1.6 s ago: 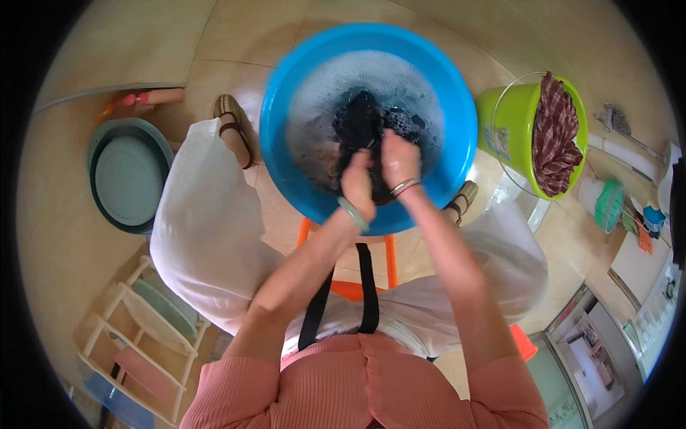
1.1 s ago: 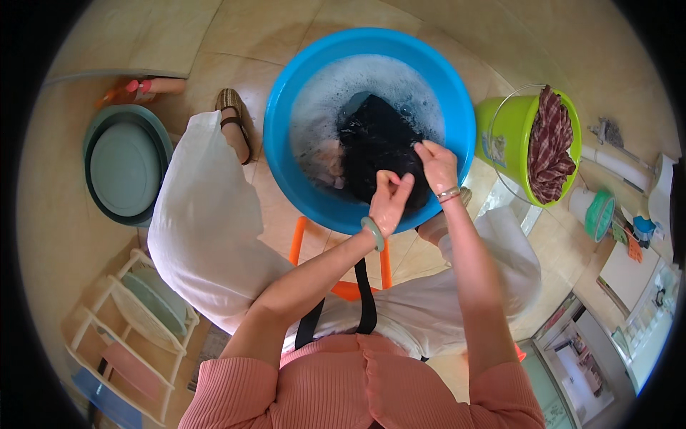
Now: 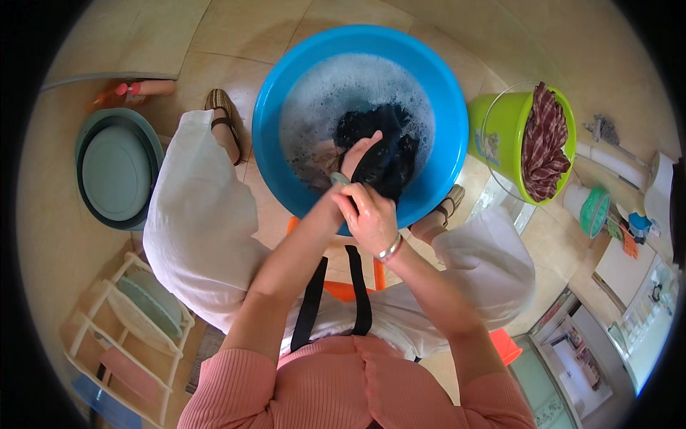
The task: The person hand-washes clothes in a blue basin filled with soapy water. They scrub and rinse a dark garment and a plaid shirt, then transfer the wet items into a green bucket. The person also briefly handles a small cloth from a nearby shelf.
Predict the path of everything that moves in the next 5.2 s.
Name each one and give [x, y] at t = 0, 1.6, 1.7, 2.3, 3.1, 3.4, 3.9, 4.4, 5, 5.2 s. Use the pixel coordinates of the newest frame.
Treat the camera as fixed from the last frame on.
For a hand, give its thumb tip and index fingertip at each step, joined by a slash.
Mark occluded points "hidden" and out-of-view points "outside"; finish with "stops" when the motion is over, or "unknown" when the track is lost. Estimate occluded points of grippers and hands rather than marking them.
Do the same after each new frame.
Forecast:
black garment: [383, 148] [368, 145] [367, 141] [362, 140] [386, 149] [385, 146] [376, 142] [360, 135] [370, 141] [371, 153]
left hand: [373, 139]/[380, 139] [366, 165]/[374, 169] [364, 163]/[373, 166] [374, 154]/[373, 143] [375, 176]/[370, 174] [388, 160]/[383, 145] [373, 130]/[375, 127] [363, 154]/[369, 166] [349, 146]/[353, 157] [396, 165]/[401, 172]
right hand: [344, 191]/[351, 189] [387, 142]/[389, 158] [384, 144]/[386, 160] [397, 149]/[400, 147] [436, 159]/[438, 156] [429, 147]/[422, 140] [359, 182]/[367, 166] [368, 162]/[373, 173] [344, 173]/[352, 179] [400, 144]/[397, 158]

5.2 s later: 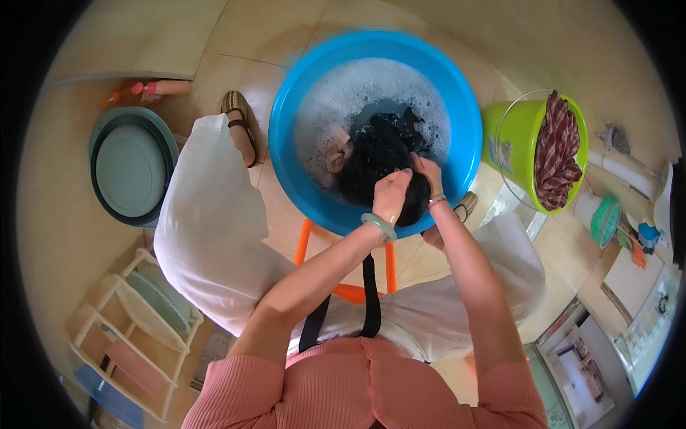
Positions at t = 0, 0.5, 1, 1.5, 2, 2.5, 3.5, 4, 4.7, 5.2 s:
black garment: [382, 158] [406, 162] [398, 176] [402, 167] [403, 164] [387, 156] [394, 168] [399, 164] [373, 140] [393, 171]
left hand: [406, 170]/[411, 177] [380, 156]/[384, 143] [399, 137]/[405, 133] [391, 131]/[388, 134] [390, 130]/[382, 127] [354, 99]/[364, 110] [366, 149]/[370, 159] [359, 150]/[365, 159] [353, 94]/[354, 91] [371, 121]/[382, 115]
right hand: [410, 149]/[407, 163] [442, 146]/[428, 130] [428, 136]/[430, 137] [433, 129]/[430, 129] [458, 134]/[454, 117] [399, 155]/[407, 139] [348, 173]/[351, 170] [357, 158]/[361, 157] [382, 156]/[396, 131] [402, 177]/[377, 143]

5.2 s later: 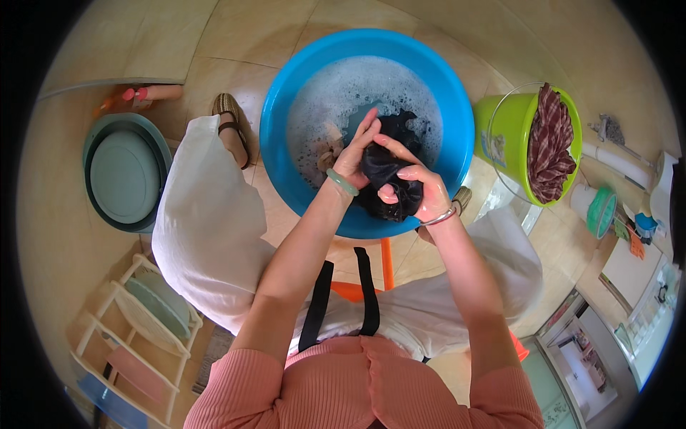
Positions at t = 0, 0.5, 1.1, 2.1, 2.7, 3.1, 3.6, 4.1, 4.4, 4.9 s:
black garment: [390, 169] [389, 170] [400, 147] [399, 148] [386, 163] [385, 165] [382, 146] [394, 164] [389, 159] [398, 156]
left hand: [368, 119]/[379, 113] [370, 140]/[380, 152] [365, 147]/[373, 150] [369, 151]/[378, 153] [350, 148]/[357, 154] [361, 149]/[353, 122] [336, 109]/[332, 86] [380, 128]/[396, 107] [364, 111]/[374, 114] [365, 134]/[372, 139]
right hand: [399, 175]/[374, 142] [390, 125]/[396, 139] [358, 156]/[369, 164] [366, 155]/[374, 162] [339, 175]/[347, 180] [415, 136]/[405, 134] [415, 149]/[428, 131] [386, 197]/[365, 161] [347, 204]/[345, 187] [358, 156]/[370, 162]

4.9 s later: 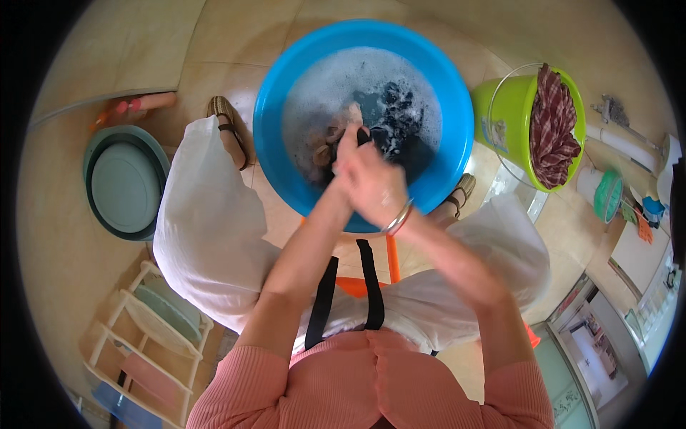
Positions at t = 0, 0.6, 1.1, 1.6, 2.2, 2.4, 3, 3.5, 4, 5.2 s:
black garment: [394, 148] [394, 143] [387, 139] [373, 120] [377, 121] [377, 123] [370, 121] [370, 126] [371, 123] [353, 130]
left hand: [359, 126]/[367, 131] [360, 136]/[366, 138] [378, 159]/[366, 129] [382, 118]/[394, 121] [304, 102]/[336, 89] [307, 122]/[331, 116] [342, 126]/[367, 129] [331, 127]/[340, 135] [358, 123]/[385, 120] [350, 149]/[363, 148]
right hand: [352, 150]/[365, 156] [358, 149]/[364, 151] [406, 94]/[404, 93] [405, 170]/[410, 171] [448, 127]/[433, 118] [460, 119]/[437, 110] [442, 120]/[425, 111] [417, 120]/[431, 111] [414, 137]/[407, 145] [342, 175]/[351, 180]

